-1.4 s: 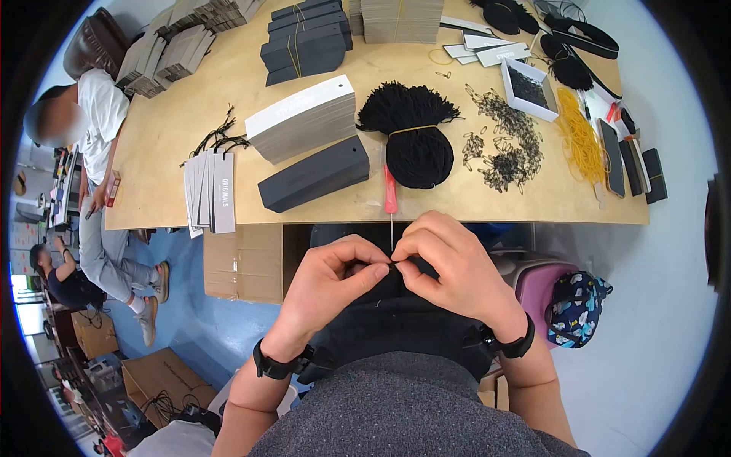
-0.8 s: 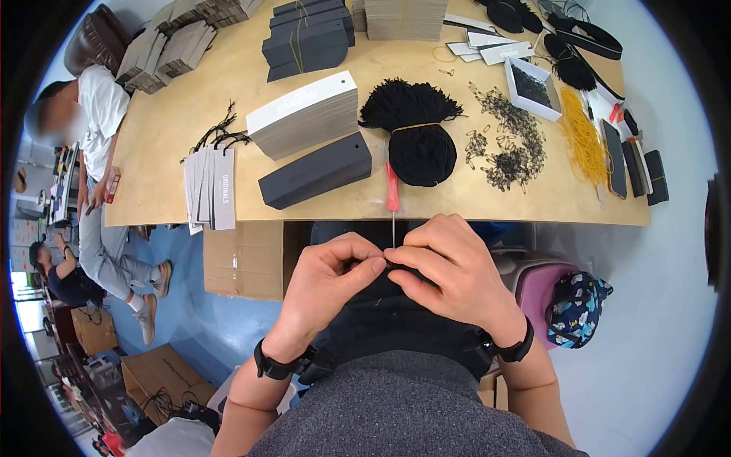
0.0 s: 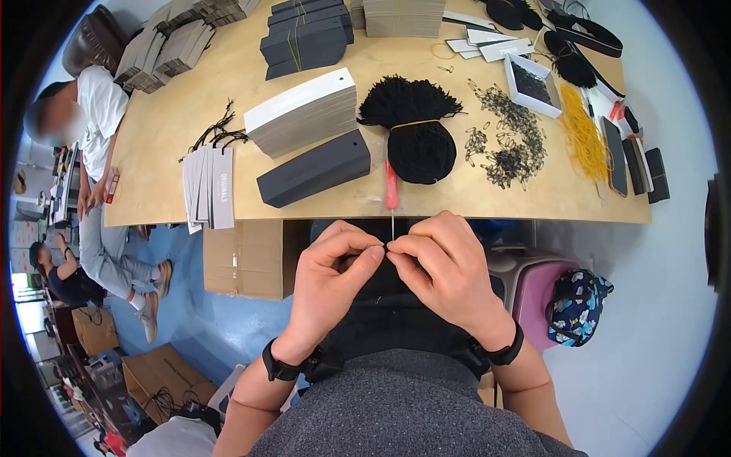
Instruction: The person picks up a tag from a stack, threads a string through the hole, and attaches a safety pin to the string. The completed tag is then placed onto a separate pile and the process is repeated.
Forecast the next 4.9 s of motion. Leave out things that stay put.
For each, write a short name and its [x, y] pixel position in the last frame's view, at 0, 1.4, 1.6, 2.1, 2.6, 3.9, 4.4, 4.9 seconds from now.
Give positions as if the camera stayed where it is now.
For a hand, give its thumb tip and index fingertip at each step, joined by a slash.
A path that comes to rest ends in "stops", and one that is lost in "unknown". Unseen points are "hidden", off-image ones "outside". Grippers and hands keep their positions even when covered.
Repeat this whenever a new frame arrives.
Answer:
light grey paper tag: [299, 97] [299, 97] [299, 97] [304, 91] [305, 138] [370, 250] stops
black string loop: [385, 247] [391, 258] [390, 256] [399, 259] hidden [399, 254] [403, 260] [409, 260]
left hand: [379, 250]/[382, 247] [372, 261]/[380, 253] [375, 257]/[384, 244] [323, 98]/[315, 74] [317, 143]/[312, 112] [379, 258]/[380, 232] [386, 255]/[385, 241] [381, 250]/[386, 242]
right hand: [396, 259]/[401, 246] [439, 264]/[442, 198] [396, 259]/[387, 254] [411, 270]/[411, 270] unknown

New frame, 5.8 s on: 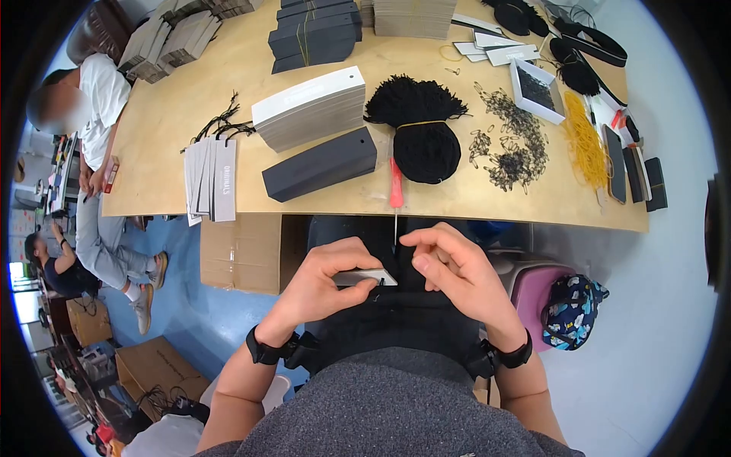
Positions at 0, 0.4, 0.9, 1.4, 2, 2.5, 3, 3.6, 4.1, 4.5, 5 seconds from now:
light grey paper tag: [360, 278] [360, 276] [361, 274] [354, 278] [205, 161] [198, 173] stops
black string loop: [383, 283] [383, 285] [388, 282] [404, 266] [203, 103] [209, 123] hidden hidden hidden hidden hidden
black string loop: hidden hidden hidden hidden hidden hidden [430, 201] [414, 215] [418, 252] [419, 246] [412, 237]
left hand: [371, 283]/[381, 268] [370, 285]/[380, 270] [372, 284]/[382, 272] [366, 279]/[375, 260] [196, 147]/[191, 114] [212, 182]/[206, 157] [400, 223]/[418, 214] [405, 230]/[419, 231] [409, 261]/[418, 253] [414, 250]/[418, 245] [405, 237]/[409, 234]
right hand: [416, 261]/[408, 244] [406, 264]/[401, 257] [404, 281]/[413, 289] [431, 258]/[433, 268] [414, 280]/[397, 266] [446, 193]/[451, 183] [434, 209]/[442, 205] [435, 258]/[444, 241] [431, 248]/[434, 243] [450, 242]/[457, 235] [502, 194]/[511, 184]

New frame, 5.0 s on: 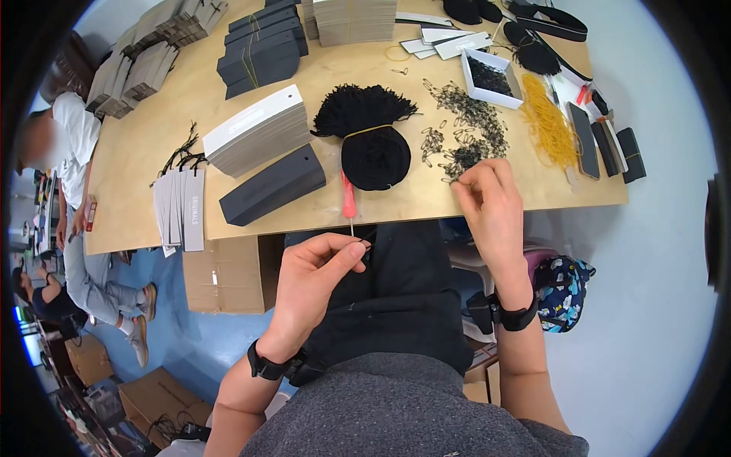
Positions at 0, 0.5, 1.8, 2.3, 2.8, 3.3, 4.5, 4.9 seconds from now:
black string loop: [367, 246] [370, 253] [361, 242] [362, 246] [356, 256] [361, 262] [356, 257] [362, 252]
small black safety pin: [453, 182] [380, 248] [373, 242] [363, 246] [355, 261] [361, 261] hidden hidden
left hand: [359, 246]/[364, 243] [366, 256]/[372, 248] [354, 244]/[358, 237] [350, 244]/[359, 240] [343, 259]/[353, 253] [351, 260]/[353, 250] [348, 259]/[347, 254] [350, 261]/[358, 251]
right hand: [460, 189]/[467, 178] [386, 257]/[393, 245] [383, 231]/[384, 232] [373, 251]/[377, 229] [381, 236]/[387, 229] [371, 268]/[373, 255] [371, 265]/[371, 253] [373, 257]/[379, 252]

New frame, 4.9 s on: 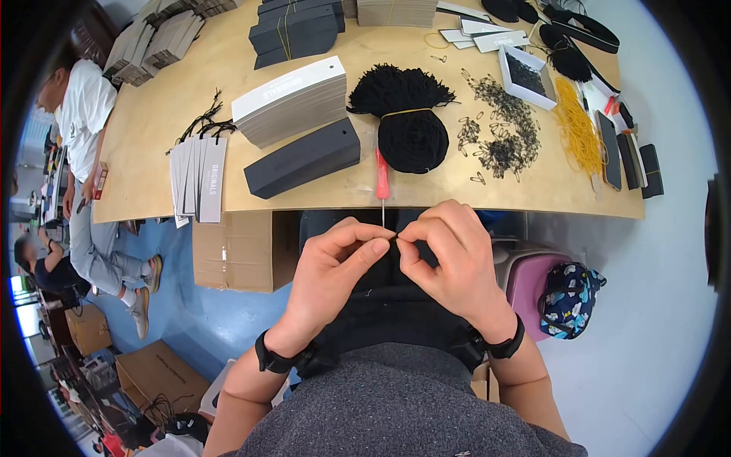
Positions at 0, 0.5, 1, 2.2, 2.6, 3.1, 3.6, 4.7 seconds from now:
light grey paper tag: [288, 85] [288, 85] [288, 85] [304, 149] [359, 240] [365, 232] [353, 270] [344, 268]
black string loop: [395, 236] [394, 240] [389, 238] [396, 271] [413, 268] [391, 235] [380, 272] [368, 266]
left hand: [382, 244]/[390, 235] [353, 244]/[360, 229] [344, 202]/[350, 164] [311, 159]/[310, 122] [369, 255]/[370, 223] [373, 242]/[369, 214] [365, 280]/[374, 263] [352, 277]/[361, 253]
right hand: [406, 243]/[415, 237] [455, 243]/[464, 235] [399, 242]/[400, 244] [406, 281]/[409, 278] [424, 273]/[427, 271] [407, 244]/[410, 243] [389, 281]/[391, 274] [385, 271]/[393, 271]

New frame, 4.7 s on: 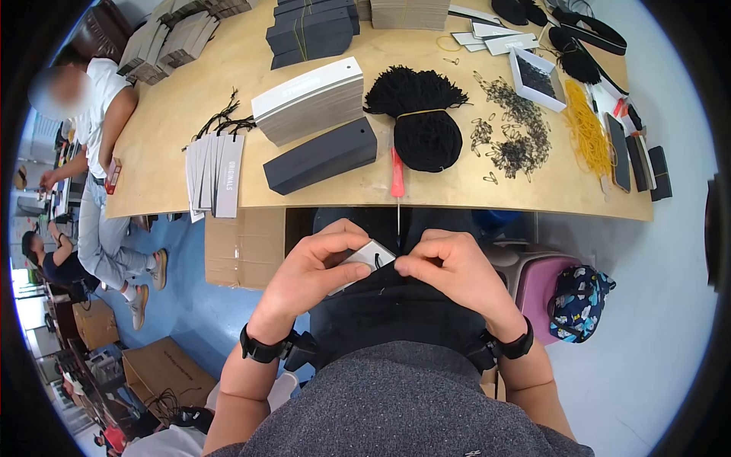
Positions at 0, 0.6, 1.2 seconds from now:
light grey paper tag: [359, 264] [361, 265] [356, 282]
black string loop: [383, 262] [387, 263] [426, 250]
left hand: [367, 272]/[376, 248] [368, 273]/[382, 255] [361, 293]/[375, 259]
right hand: [400, 267]/[407, 267] [386, 275]/[388, 263] [464, 230]/[471, 241]

